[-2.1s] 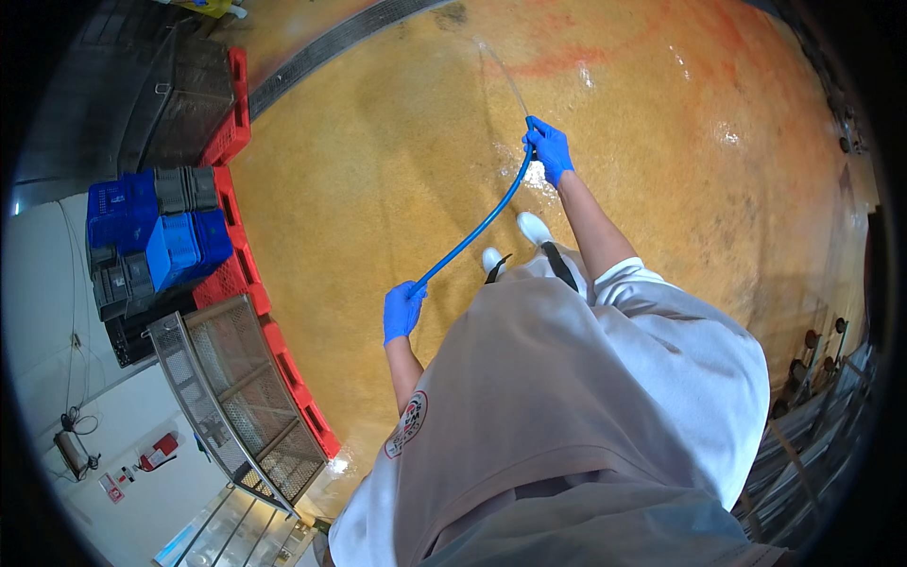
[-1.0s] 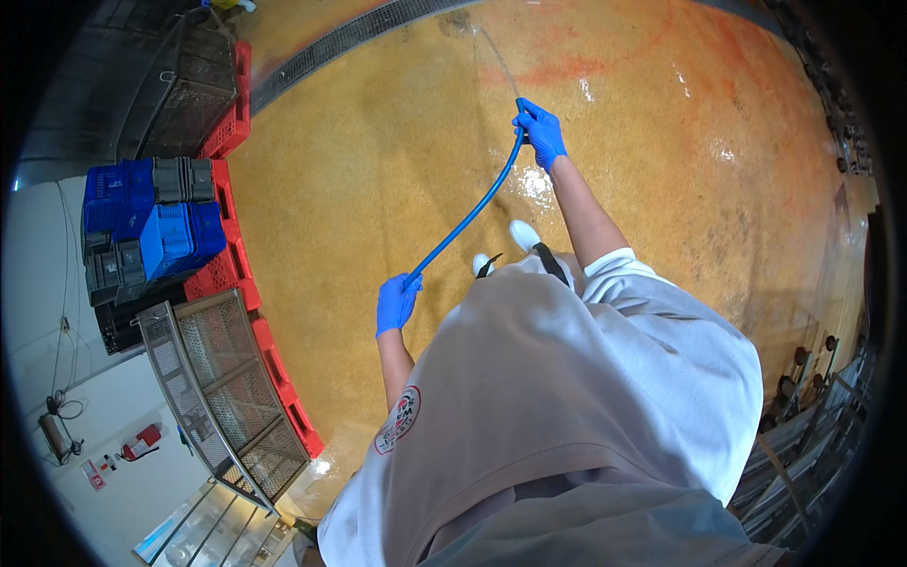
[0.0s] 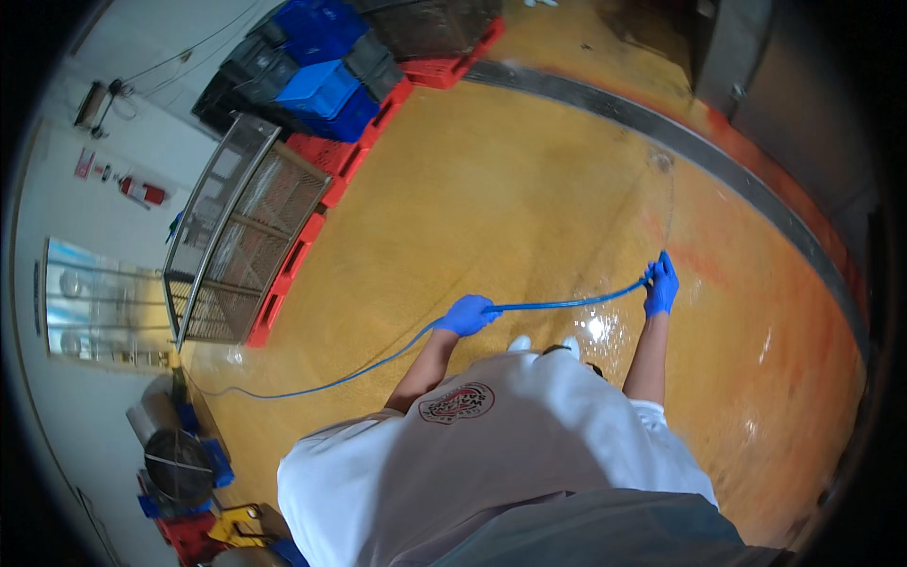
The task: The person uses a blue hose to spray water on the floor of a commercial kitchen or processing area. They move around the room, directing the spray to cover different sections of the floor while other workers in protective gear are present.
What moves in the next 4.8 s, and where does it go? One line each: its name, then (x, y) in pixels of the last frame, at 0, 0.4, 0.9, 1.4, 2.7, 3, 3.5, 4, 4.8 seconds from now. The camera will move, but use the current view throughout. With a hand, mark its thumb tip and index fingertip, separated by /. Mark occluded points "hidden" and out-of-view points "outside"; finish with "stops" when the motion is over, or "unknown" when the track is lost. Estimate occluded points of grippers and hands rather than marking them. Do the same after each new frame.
blue water hose: (550, 305) (547, 304) (551, 305) (555, 312) (571, 314) (567, 309) stops
left hand: (498, 316)/(489, 316) (494, 319)/(484, 322) (494, 318)/(487, 319) (492, 311)/(485, 312) (504, 289)/(487, 288) stops
right hand: (656, 262)/(661, 252) (639, 247)/(640, 238) (634, 264)/(633, 258) (646, 297)/(645, 292) (655, 302)/(662, 293) (655, 301)/(661, 291) (653, 298)/(659, 289) (650, 295)/(657, 286) unknown

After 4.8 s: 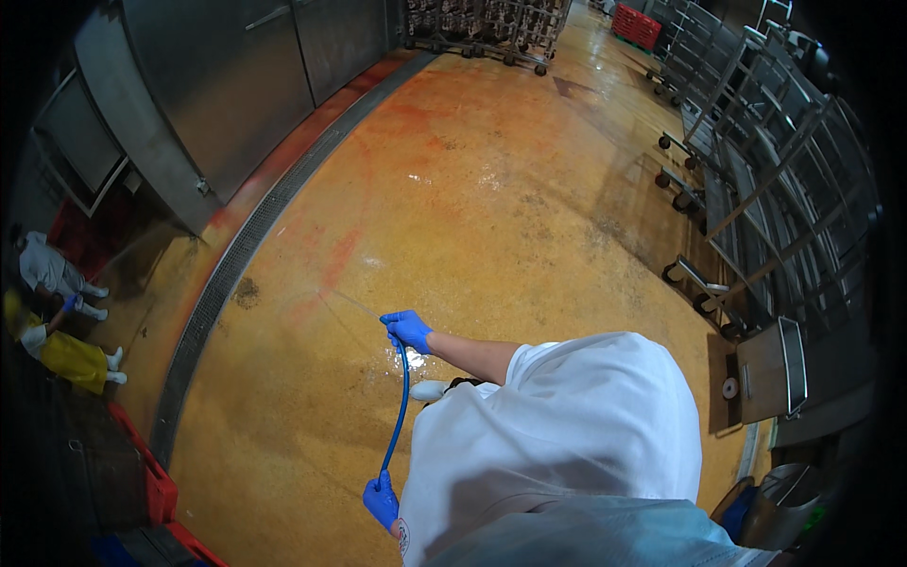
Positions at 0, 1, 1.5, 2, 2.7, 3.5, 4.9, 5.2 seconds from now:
blue water hose: (402, 411) (403, 410) (392, 404) (399, 406) (396, 422) (411, 437) (400, 432) (396, 424)
left hand: (383, 473)/(385, 488) (389, 474)/(390, 491) (381, 469)/(383, 486) (383, 468)/(386, 485) (384, 477)/(388, 494) (396, 496)/(398, 511) (389, 506)/(397, 525) (391, 496)/(400, 515)

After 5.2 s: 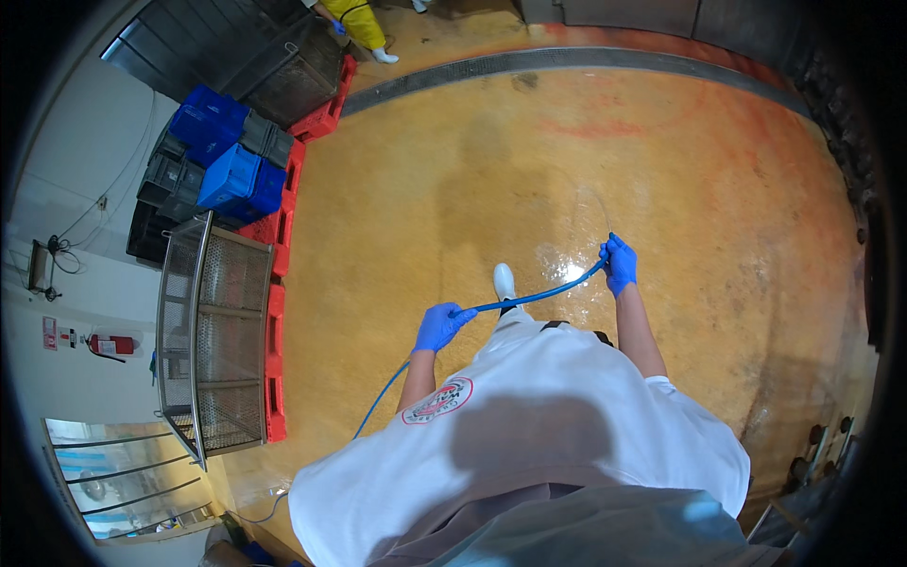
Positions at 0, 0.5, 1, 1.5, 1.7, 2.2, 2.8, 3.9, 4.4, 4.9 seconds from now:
blue water hose: (534, 298) (541, 300) (540, 307) (532, 307) (524, 307) (528, 313) (519, 248) (506, 250) (492, 248) (492, 250)
left hand: (477, 314)/(460, 324) (477, 313)/(459, 320) (477, 323)/(460, 331) (478, 322)/(461, 329) (480, 318)/(463, 326) (474, 330)/(455, 340) (446, 250)/(434, 258) (441, 238)/(428, 241) (429, 234)/(416, 237) (432, 235)/(419, 236)
right hand: (608, 244)/(607, 235) (614, 253)/(614, 244) (606, 256)/(605, 249) (603, 258)/(603, 250) (605, 258)/(602, 256) (599, 257)/(596, 255) (594, 223)/(593, 224) (578, 237)/(581, 235) (562, 236)/(572, 235) (566, 244)/(568, 244)

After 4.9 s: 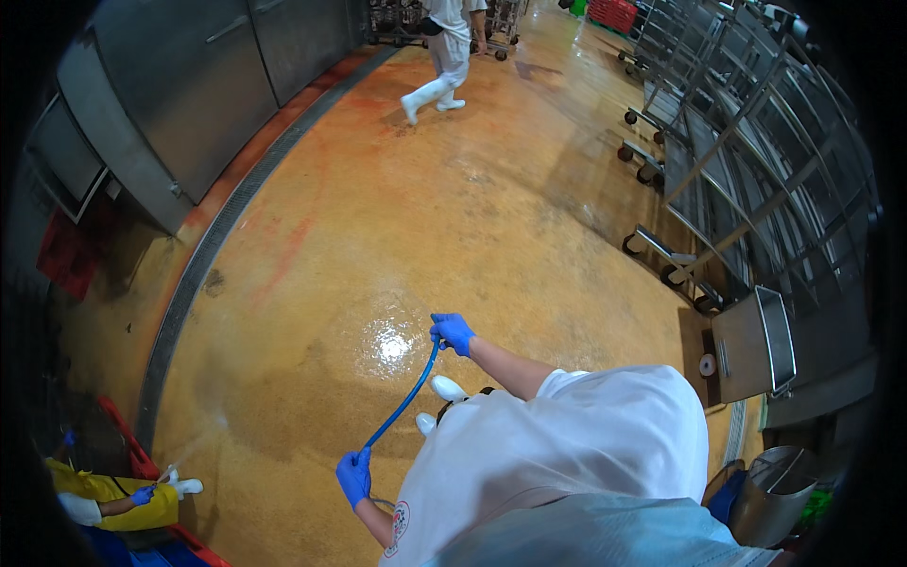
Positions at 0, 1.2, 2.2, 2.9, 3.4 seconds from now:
right hand: (430, 329)/(431, 327) (427, 323)/(424, 310) (427, 325)/(423, 308) stops

